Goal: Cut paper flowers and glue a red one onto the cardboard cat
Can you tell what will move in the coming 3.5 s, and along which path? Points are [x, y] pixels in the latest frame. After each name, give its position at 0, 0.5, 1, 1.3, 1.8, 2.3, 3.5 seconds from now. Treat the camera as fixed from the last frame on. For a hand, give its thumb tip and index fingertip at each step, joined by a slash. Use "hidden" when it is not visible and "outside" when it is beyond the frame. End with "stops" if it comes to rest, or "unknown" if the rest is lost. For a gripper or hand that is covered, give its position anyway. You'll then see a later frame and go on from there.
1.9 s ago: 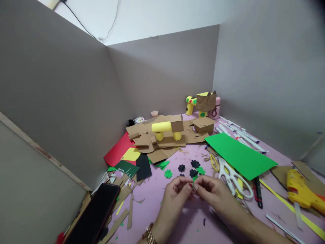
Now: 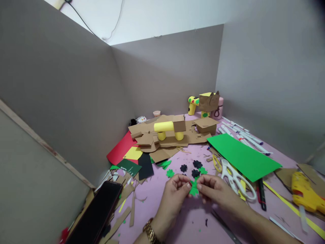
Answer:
green paper flower: [194, 188] [200, 180] [199, 182] stops
black paper rectangle: [146, 167] [146, 167] [146, 167] [146, 167] [135, 169] [137, 174] [127, 165]
left hand: [194, 184]/[191, 184] [163, 169]/[167, 167] [155, 172]/[156, 161] [151, 172]/[152, 167] [154, 164]/[159, 164] [134, 184]/[141, 180] [143, 172]/[142, 168]
right hand: [194, 185]/[198, 193] [201, 173]/[205, 178] [200, 177]/[199, 173] [199, 180]/[197, 177] [199, 179]/[197, 179] [199, 181]/[196, 180] [200, 182]/[199, 181]

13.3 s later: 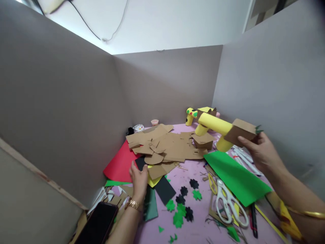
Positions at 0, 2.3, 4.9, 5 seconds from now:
cardboard cat with plain yellow tubes: [226, 129] hidden [236, 158] [236, 158]
large green paper sheet: [236, 176] [102, 177] [105, 177] [105, 177]

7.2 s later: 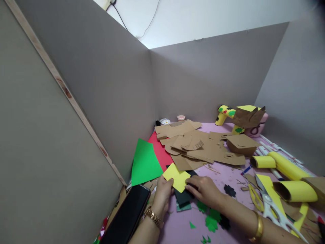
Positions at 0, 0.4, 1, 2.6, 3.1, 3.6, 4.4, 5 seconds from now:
large green paper sheet: [145, 163] [145, 163] [145, 163] [145, 163] [145, 159] [151, 189] [135, 185] [151, 179]
black paper rectangle: [193, 176] [190, 176] [157, 192] [143, 167] [130, 185] [144, 183] [121, 183] [137, 171]
black paper rectangle: [182, 195] [159, 192] [165, 215] hidden [143, 199] hidden hidden hidden
yellow paper square: [176, 177] [161, 170] [156, 184] [144, 161] [132, 172] [147, 174] [122, 179] [140, 164]
dark green printed card: [183, 206] [183, 206] [178, 191] hidden hidden hidden hidden hidden
red paper sheet: [161, 150] [161, 150] [161, 150] [161, 150] [161, 150] [161, 150] [151, 151] [162, 126]
left hand: [176, 176]/[174, 171] [159, 174]/[159, 168] [157, 185]/[154, 180] [144, 163]/[145, 159] [129, 180]/[135, 173] [144, 176]/[143, 172] [122, 183]/[118, 179] [137, 166]/[133, 155]
right hand: [189, 185]/[188, 184] [199, 179]/[199, 183] [179, 220]/[172, 197] unknown

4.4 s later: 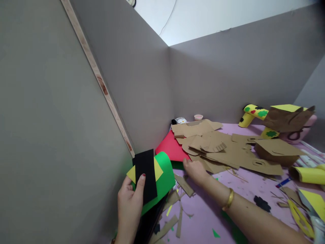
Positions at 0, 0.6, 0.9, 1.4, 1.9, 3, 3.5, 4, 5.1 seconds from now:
large green paper sheet: [160, 180] [174, 176] [180, 155] [181, 164] [181, 164] hidden hidden hidden hidden
black paper rectangle: [145, 176] [159, 166] [169, 155] [172, 159] hidden hidden hidden hidden hidden
yellow paper square: [147, 172] [162, 159] [172, 152] [177, 157] hidden hidden hidden hidden hidden
red paper sheet: [172, 148] [182, 123] [183, 122] [177, 143] [177, 155] [182, 155] stops
stack of flat cardboard pieces: [211, 145] [211, 145] [211, 145] [211, 145] [213, 142] [213, 134] [213, 131] [216, 132] [227, 141]
small cardboard roll: hidden hidden hidden hidden [181, 136] [185, 142] [177, 146] stops
left hand: [146, 175]/[142, 171] [159, 160]/[154, 150] [170, 147]/[167, 142] [170, 142]/[169, 140] [168, 148]/[168, 147] [187, 142]/[185, 137] [190, 133]/[188, 131] [198, 145]/[198, 143] [201, 175]/[204, 166]
right hand: [185, 169]/[185, 163] [203, 151]/[204, 148] [202, 151]/[204, 148] [193, 162]/[193, 158] [196, 164]/[197, 158] [211, 149]/[211, 150] [213, 149]/[212, 151] [211, 152]/[210, 152] [205, 164]/[205, 159]

